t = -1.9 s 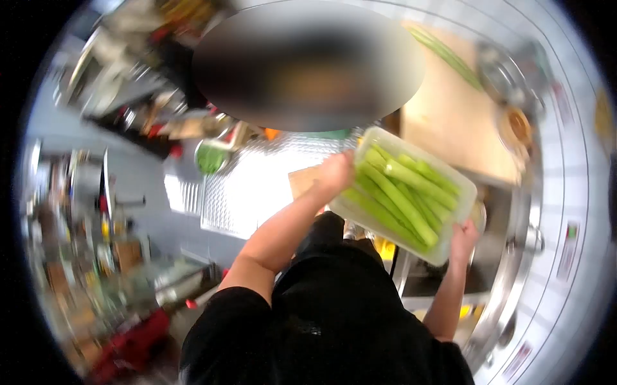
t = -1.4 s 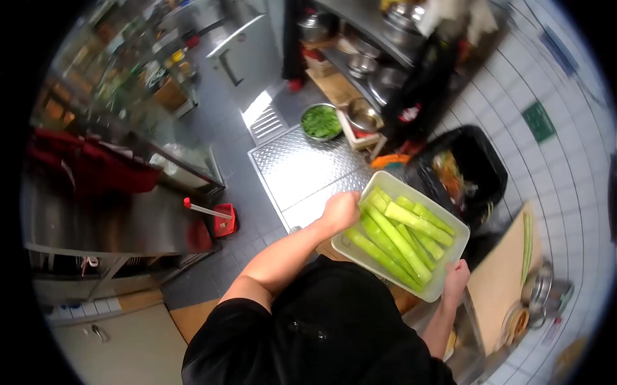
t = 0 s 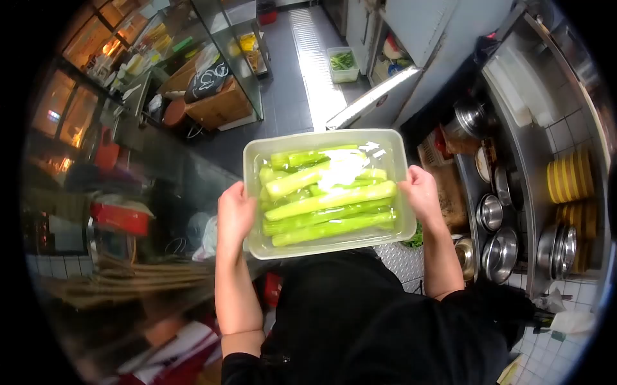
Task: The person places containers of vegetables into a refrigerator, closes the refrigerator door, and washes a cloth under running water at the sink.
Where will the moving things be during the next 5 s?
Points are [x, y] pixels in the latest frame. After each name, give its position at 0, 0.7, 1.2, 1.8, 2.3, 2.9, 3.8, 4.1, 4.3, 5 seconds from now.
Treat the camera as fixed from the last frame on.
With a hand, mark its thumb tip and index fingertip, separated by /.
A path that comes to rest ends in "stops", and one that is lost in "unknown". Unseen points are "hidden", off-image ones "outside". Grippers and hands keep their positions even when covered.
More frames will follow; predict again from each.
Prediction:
plastic container of peeled green stalks: [328, 193] [314, 60] [324, 31] [327, 25] [334, 39] [353, 75] [378, 98] [379, 94] [381, 96] [388, 98]
left hand: [251, 198]/[250, 197] [262, 52]/[263, 53] [289, 20]/[292, 22] [302, 12]/[304, 14] [309, 32]/[308, 33] [332, 67]/[331, 67] [363, 93]/[362, 94] [366, 94]/[365, 96] [368, 95]/[368, 97] [379, 72]/[379, 75]
right hand: [402, 184]/[408, 187] [373, 82]/[377, 85] [368, 54]/[370, 54] [356, 45]/[356, 46] [363, 51]/[363, 54] [378, 85]/[379, 85] [398, 100]/[402, 101] [369, 101]/[363, 99] [371, 100]/[366, 100] [380, 100]/[380, 101]

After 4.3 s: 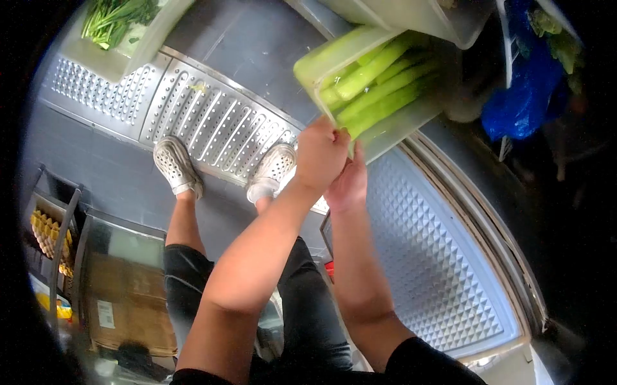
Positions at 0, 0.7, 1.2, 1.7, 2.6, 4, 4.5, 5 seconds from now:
plastic container of peeled green stalks: [376, 85] [400, 77] [438, 130] [411, 101] [430, 43] hidden hidden hidden
plastic container of cauliflower: [424, 15] [424, 15] [424, 15] outside [392, 37] [372, 2] outside outside
left hand: [341, 130]/[339, 131] outside outside [413, 18]/outside [341, 80]/[337, 75] [309, 44]/[313, 26] [368, 17]/outside [348, 21]/[395, 4]
right hand: [358, 142]/[331, 133] [386, 119]/[384, 115] [433, 129]/[414, 106] [389, 124]/[376, 108] [450, 56]/[445, 49] [478, 28]/[471, 16] [482, 42]/[475, 24] [461, 42]/[465, 27]

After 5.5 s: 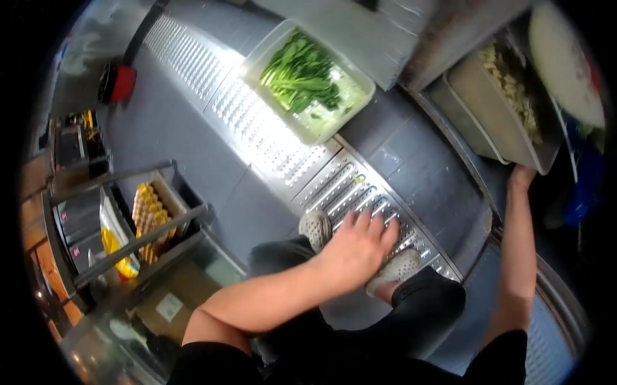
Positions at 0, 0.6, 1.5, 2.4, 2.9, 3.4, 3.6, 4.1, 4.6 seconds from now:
left hand: [380, 250]/[390, 222] [270, 359]/[255, 324] unknown
right hand: [528, 148]/[530, 138] outside/[335, 362] unknown

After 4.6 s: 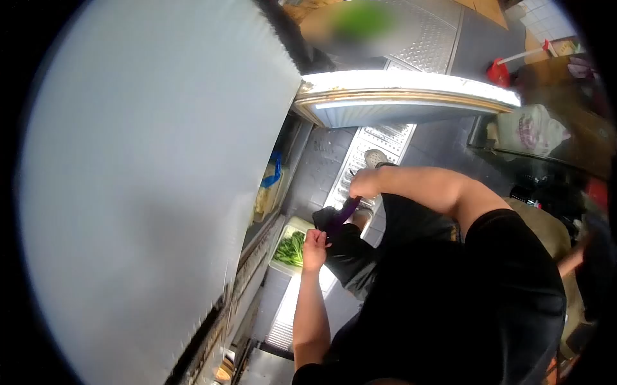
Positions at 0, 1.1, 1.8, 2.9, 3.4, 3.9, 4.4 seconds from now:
purple and grey cloth: [337, 218] [291, 139] [293, 125] [296, 146] [296, 140] [297, 133] hidden
left hand: [324, 233]/[323, 236] [296, 133]/[286, 136] [293, 120]/[285, 117] [291, 139]/[277, 152] [258, 126]/[247, 131] [297, 124]/[288, 118] [302, 169]/[298, 162]
right hand: [364, 195]/[361, 195] [337, 180]/[324, 178] [341, 169]/[326, 166] [345, 172]/[331, 171] [345, 165]/[332, 164] [340, 171]/[326, 170] [296, 181]/[281, 176]

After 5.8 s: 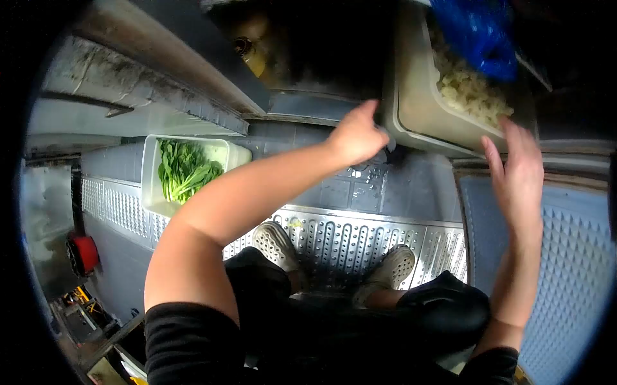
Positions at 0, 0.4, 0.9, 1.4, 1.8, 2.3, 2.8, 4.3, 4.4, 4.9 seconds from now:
plastic container of cauliflower: [465, 89] [466, 93] [464, 106] [464, 103] [463, 101] [465, 100] [463, 98] [467, 114] [467, 113] [466, 105]
purple and grey cloth: [378, 146] [322, 71] [300, 60] [288, 53] [286, 67] [283, 75] [311, 89] [297, 31] [299, 33] [305, 44]
left hand: [379, 137]/[373, 101] [328, 45]/[329, 6] [323, 25]/[321, 12] [294, 36]/[290, 26] [297, 38]/[292, 26] [285, 37]/[281, 29] [316, 65]/[306, 62] [330, 25]/[304, 3] [320, 14]/outside [321, 56]/[301, 33]

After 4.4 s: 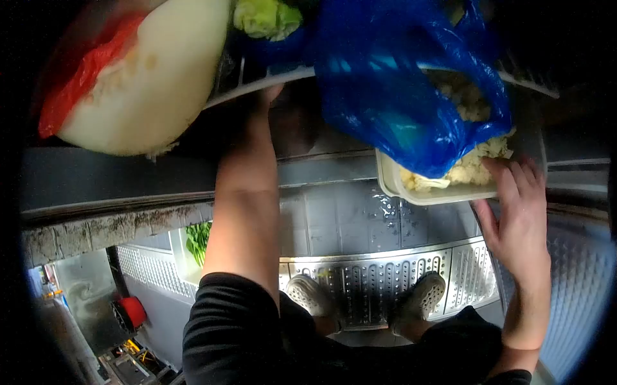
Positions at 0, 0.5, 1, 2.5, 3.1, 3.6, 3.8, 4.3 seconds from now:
plastic container of cauliflower: [458, 159] [457, 153] [459, 150] [471, 156] [470, 151] [462, 150] [460, 154] [457, 151]
purple and grey cloth: [272, 95] [283, 102] [302, 107] [279, 144] [272, 149] [273, 145] [271, 144] [298, 146]
left hand: [287, 65]/[257, 51] [302, 111]/[276, 91] [342, 111]/[334, 102] [296, 159]/[288, 141] [281, 130]/[282, 126] [301, 138]/[269, 128] [292, 133]/[268, 124] [326, 148]/[307, 137]
right hand: [485, 198]/[493, 163] [484, 196]/[490, 166] [486, 199]/[492, 174] [491, 203]/[499, 188] [490, 202]/[497, 183] [489, 198]/[492, 176] stops

